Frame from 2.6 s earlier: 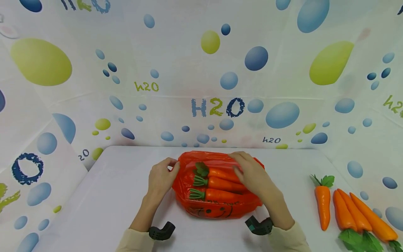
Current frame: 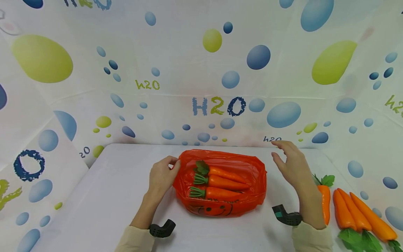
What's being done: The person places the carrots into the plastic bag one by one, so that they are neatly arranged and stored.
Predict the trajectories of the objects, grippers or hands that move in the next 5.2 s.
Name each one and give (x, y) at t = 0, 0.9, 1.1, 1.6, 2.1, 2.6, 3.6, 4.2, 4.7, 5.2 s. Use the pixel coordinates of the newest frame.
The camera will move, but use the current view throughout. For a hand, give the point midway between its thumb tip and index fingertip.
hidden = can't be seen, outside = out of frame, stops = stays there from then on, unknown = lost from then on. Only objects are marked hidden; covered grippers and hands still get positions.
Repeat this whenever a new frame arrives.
right hand: (268, 148) (279, 150) (281, 150) (285, 151) (289, 154) (291, 157) (298, 171) (307, 181) (311, 186) (313, 190)

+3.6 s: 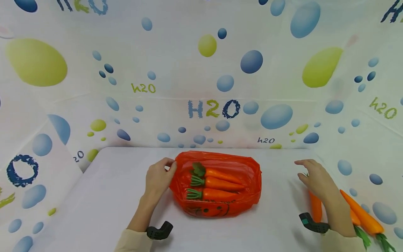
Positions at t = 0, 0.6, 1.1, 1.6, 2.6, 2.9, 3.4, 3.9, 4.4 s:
orange carrot with short green leaves: (315, 204) (315, 204) (315, 204) (315, 200) (312, 199) (311, 200) (301, 191) (292, 186) (290, 186)
right hand: (292, 170) (300, 180) (304, 185) (306, 189) (305, 191) (304, 192) (300, 188) (292, 187) (295, 186)

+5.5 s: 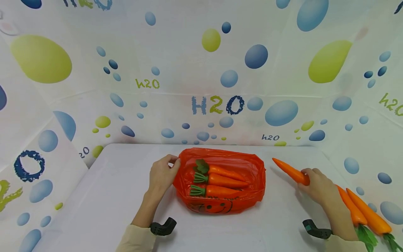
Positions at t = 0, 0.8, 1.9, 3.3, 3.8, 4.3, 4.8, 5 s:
orange carrot with short green leaves: (294, 174) (291, 163) (268, 156) (223, 158) (214, 163) (219, 171) (222, 181) (223, 184)
right hand: (295, 180) (291, 169) (269, 162) (227, 163) (219, 166) (221, 174) (225, 183) (226, 187)

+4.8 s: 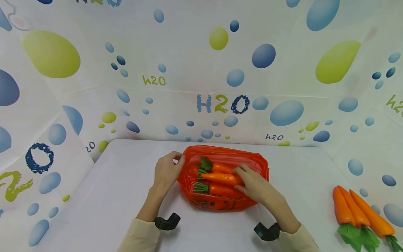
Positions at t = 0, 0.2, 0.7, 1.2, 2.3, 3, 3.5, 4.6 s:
orange carrot with short green leaves: (225, 179) (226, 182) (227, 189) (229, 192) (233, 192) stops
right hand: (228, 181) (229, 185) (230, 193) (234, 197) (245, 177) (266, 167) (283, 164) (309, 163)

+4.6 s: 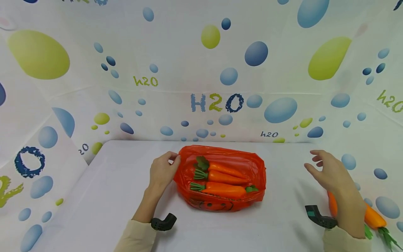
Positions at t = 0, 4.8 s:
orange carrot with long green leaves: (332, 204) (319, 193)
right hand: (302, 159) (310, 189)

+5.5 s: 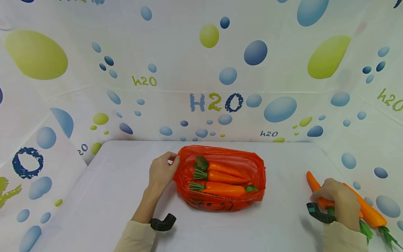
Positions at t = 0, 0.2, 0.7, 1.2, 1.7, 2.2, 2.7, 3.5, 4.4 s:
orange carrot with long green leaves: (318, 192) (317, 191) (314, 182) (309, 173) (303, 164) (293, 154) (274, 151) (249, 157) (224, 169)
right hand: (311, 197) (311, 197) (307, 186) (304, 178) (299, 169) (289, 161) (273, 157) (253, 160) (226, 171)

